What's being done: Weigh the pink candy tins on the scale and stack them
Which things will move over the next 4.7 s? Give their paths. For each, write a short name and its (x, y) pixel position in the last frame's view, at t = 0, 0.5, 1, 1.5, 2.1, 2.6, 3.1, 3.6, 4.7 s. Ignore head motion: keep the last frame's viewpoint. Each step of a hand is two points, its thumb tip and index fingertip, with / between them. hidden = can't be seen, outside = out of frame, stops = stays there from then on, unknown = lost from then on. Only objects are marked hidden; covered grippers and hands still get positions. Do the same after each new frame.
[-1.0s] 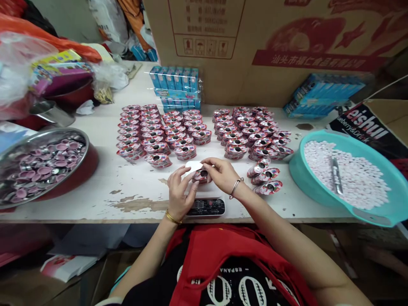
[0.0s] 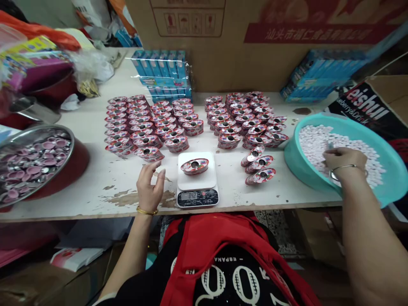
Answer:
pink oval candy tin: (194, 166) (194, 166) (194, 166) (194, 166) (200, 131) stops
pink oval candy tin: (230, 141) (230, 141) (230, 141) (230, 141) (230, 141) (233, 137) (200, 163) (216, 156) (216, 156)
left hand: (164, 171)/(162, 161) (167, 177)/(164, 166) (165, 177)/(163, 168) (170, 171)/(170, 165) (202, 135)/(201, 126) (231, 143)/(230, 144) (198, 171)/(197, 151) (165, 179)/(164, 174) (198, 174)/(195, 170)

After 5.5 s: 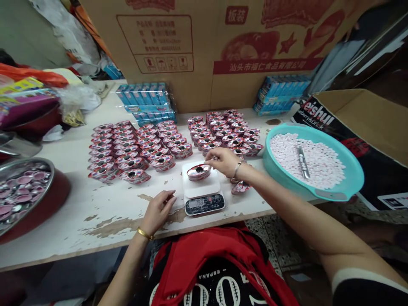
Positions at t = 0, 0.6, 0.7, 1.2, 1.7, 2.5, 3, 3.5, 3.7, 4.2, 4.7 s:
pink oval candy tin: (199, 172) (199, 172) (199, 172) (199, 172) (199, 172) (199, 170) (200, 170) (201, 171) (188, 167) (162, 170) (162, 170)
pink oval candy tin: (211, 147) (211, 147) (211, 147) (211, 147) (211, 147) (211, 147) (211, 147) (211, 147) (211, 147) (211, 147) (209, 158)
left hand: (175, 197)/(176, 192) (174, 200)/(175, 196) (173, 200)/(175, 195) (174, 199)/(175, 195) (174, 198)/(175, 194) (200, 176)/(196, 159) (179, 163)/(178, 158) (203, 174)/(200, 160) (192, 174)/(190, 163) (197, 158)/(196, 148) (210, 161)/(208, 161)
right hand: (204, 161)/(207, 162) (199, 160)/(200, 162) (205, 152)/(207, 155) (211, 162)/(210, 162) (200, 162)/(194, 161) (232, 204)/(229, 203) (235, 205)/(232, 202) (234, 205)/(231, 203) (233, 205)/(230, 203) (233, 201)/(230, 201) (234, 201)/(231, 201)

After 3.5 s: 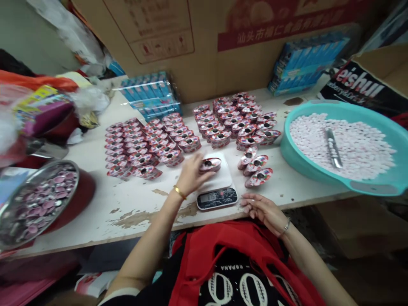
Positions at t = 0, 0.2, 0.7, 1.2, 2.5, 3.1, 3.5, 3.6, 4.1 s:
pink oval candy tin: (210, 165) (195, 162) (170, 165) stops
pink oval candy tin: (220, 139) (220, 139) (220, 139) (219, 149) (209, 169) stops
left hand: (212, 168)/(208, 153) (200, 168)/(197, 157) (205, 151)/(204, 140) (219, 154)/(216, 153) (206, 179)/(208, 166) (178, 187)/(179, 177) (176, 194)/(176, 186) stops
right hand: (247, 199)/(244, 196) (246, 199)/(242, 196) (246, 195)/(242, 194) (247, 194)/(243, 194) (213, 161)/(210, 164) (298, 123)/(302, 124) (302, 147)/(317, 148) (313, 147)/(324, 146) (217, 161)/(214, 162)

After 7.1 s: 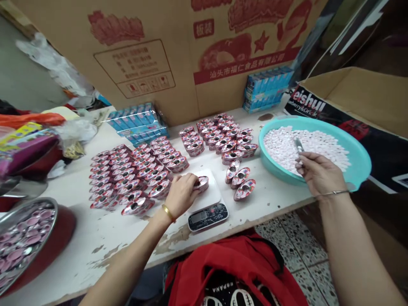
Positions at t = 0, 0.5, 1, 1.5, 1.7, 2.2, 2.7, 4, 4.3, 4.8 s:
left hand: (200, 187)/(198, 182) (173, 216)/(170, 210) (175, 225)/(173, 216) (174, 225)/(172, 214) (189, 208)/(184, 191) (194, 198)/(190, 182) (179, 226)/(174, 214) (183, 214)/(181, 202) (199, 197)/(196, 183) (183, 208)/(178, 194)
right hand: (298, 160)/(302, 155) (298, 160)/(302, 157) (208, 176)/(207, 174) (255, 142)/(253, 140) (281, 155)/(283, 147) (285, 155)/(283, 155) (196, 182)/(195, 184) unknown

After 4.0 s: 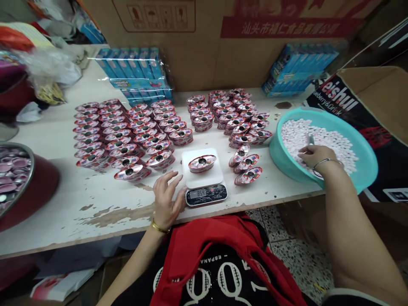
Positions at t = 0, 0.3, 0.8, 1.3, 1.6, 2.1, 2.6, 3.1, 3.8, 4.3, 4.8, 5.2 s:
pink oval candy tin: (202, 163) (202, 163) (202, 163) (202, 163) (202, 163) (202, 163) (186, 140) stops
pink oval candy tin: (203, 123) (203, 123) (203, 123) (203, 123) (203, 123) (203, 123) (203, 123) (205, 120) (206, 161) stops
left hand: (184, 188)/(183, 176) (204, 175)/(203, 159) (184, 182)/(180, 167) (172, 196)/(169, 184) (173, 194)/(170, 183) (197, 175)/(192, 159) (189, 142)/(186, 133) (207, 120)/(207, 122) (196, 175)/(194, 162) (172, 196)/(171, 188) (200, 178)/(201, 161) (207, 171)/(211, 153)

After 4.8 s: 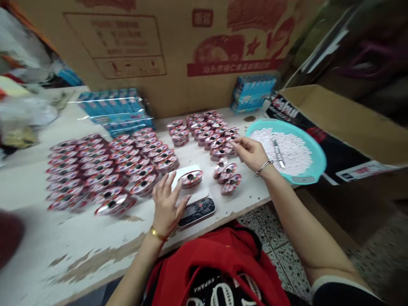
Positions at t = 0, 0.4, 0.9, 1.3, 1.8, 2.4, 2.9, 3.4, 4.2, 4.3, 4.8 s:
pink oval candy tin: (190, 178) (190, 178) (190, 178) (190, 178) (190, 178) (190, 178) (190, 178) (192, 186) (187, 184) stops
few small white candies: hidden hidden hidden hidden hidden hidden (201, 199) (200, 198) (202, 199) (205, 198) (216, 204)
left hand: (186, 196)/(183, 179) (190, 188)/(191, 171) (165, 220)/(160, 209) (169, 224)/(162, 214) (168, 226)/(163, 217) (168, 224)/(163, 216) (183, 198)/(170, 179) (186, 194)/(190, 187) (184, 191)/(182, 183) (184, 188)/(181, 181) (160, 204)/(160, 199)
right hand: (231, 144)/(230, 145) (257, 155)/(259, 148) (268, 150)/(267, 150) (200, 168)/(197, 168) (189, 172)/(186, 173) (209, 171)/(210, 168) (196, 186)/(194, 193) (201, 186)/(197, 187) (202, 189)/(198, 188) (203, 192)/(200, 189) (212, 196)/(210, 194)

